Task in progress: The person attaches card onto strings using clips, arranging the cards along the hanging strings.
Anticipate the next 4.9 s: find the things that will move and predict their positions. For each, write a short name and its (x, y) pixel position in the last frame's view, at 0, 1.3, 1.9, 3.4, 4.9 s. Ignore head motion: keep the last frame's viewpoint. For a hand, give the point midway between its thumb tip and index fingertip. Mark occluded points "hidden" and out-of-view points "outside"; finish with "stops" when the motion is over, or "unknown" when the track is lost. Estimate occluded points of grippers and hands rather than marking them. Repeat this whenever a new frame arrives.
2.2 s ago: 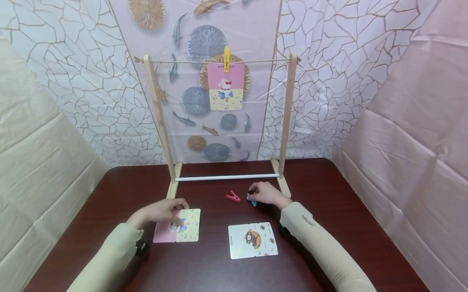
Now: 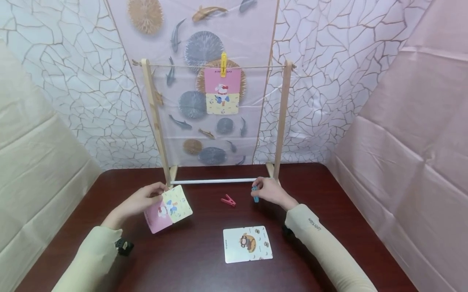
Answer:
pink and yellow card: (168, 209) (164, 140) (169, 124) (174, 98) (176, 94)
blue clothespin: (255, 194) (264, 186) (262, 185) (263, 145) (250, 94)
left hand: (172, 193) (156, 133) (161, 117) (166, 95) (167, 91)
right hand: (256, 189) (265, 182) (265, 181) (269, 143) (259, 92)

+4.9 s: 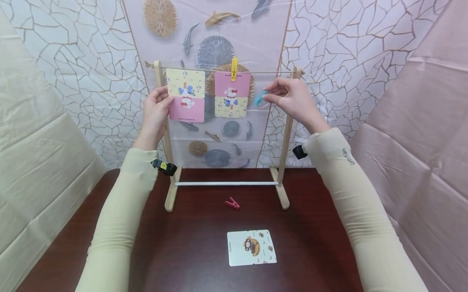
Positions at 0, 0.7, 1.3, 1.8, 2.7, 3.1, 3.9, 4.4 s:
blue clothespin: (260, 98) (237, 65) (220, 58) (207, 58) (197, 57) (197, 58) (194, 64) (194, 65)
right hand: (268, 96) (246, 61) (227, 53) (215, 52) (204, 52) (203, 51) (201, 53) (199, 56)

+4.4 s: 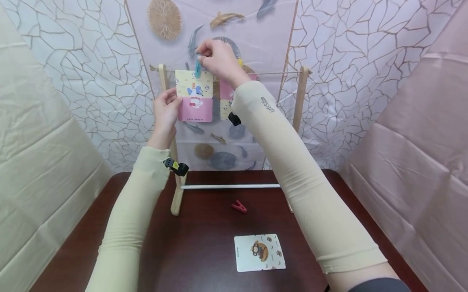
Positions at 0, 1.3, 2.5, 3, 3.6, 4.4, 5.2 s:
left hand: (184, 94) (187, 92) (190, 106) (193, 118) (197, 134) (208, 153) (213, 171)
right hand: (203, 57) (204, 56) (215, 55) (238, 72) (263, 106) (275, 153) (285, 179)

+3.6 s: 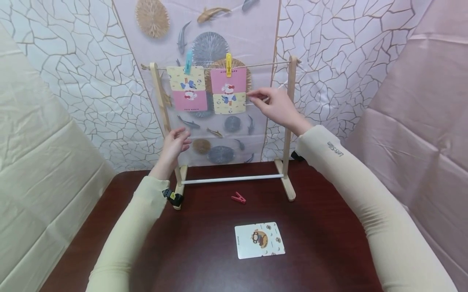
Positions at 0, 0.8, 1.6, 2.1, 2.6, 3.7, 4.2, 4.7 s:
left hand: (192, 130) (204, 148) (210, 165) (210, 173) (213, 178) (222, 183) (229, 184) (236, 185)
right hand: (253, 98) (268, 145) (279, 170) (281, 185) (276, 201) (270, 222) (270, 226) (271, 229)

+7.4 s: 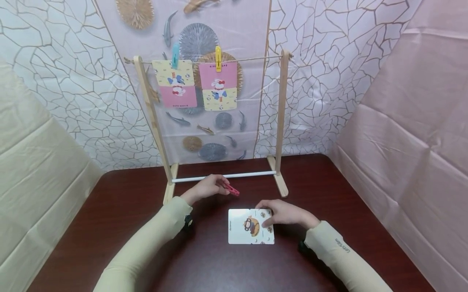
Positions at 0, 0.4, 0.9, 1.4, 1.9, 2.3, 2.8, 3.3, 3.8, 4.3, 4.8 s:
white monkey card: (251, 226) (251, 219) (251, 204) (257, 178) (259, 154) (261, 139) (261, 117) (261, 95) (261, 88) stops
red clothespin: (231, 189) (227, 182) (223, 169) (218, 148) (213, 134) (210, 120) (213, 117) (216, 115) (221, 109) (229, 95) (239, 75)
left hand: (233, 189) (230, 181) (225, 167) (221, 145) (215, 131) (211, 118) (213, 114) (217, 111) (221, 106) (230, 91) (239, 72)
right hand: (263, 217) (264, 206) (268, 194) (277, 173) (281, 153) (282, 140) (282, 124) (281, 105) (279, 99) stops

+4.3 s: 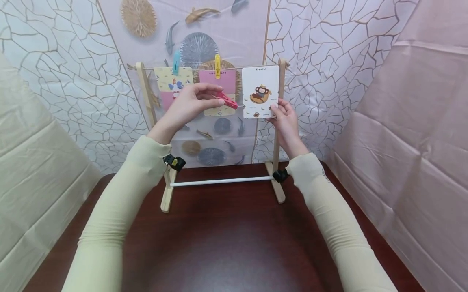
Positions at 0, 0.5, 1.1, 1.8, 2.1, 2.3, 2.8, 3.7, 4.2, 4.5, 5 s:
red clothespin: (227, 101) (237, 82) (242, 56) (251, 56) (252, 57) (251, 60) (251, 62) (250, 60) (251, 64) stops
left hand: (228, 97) (237, 79) (241, 53) (252, 51) (253, 51) (252, 53) (253, 53) (252, 51) (253, 55) (257, 57) (258, 57)

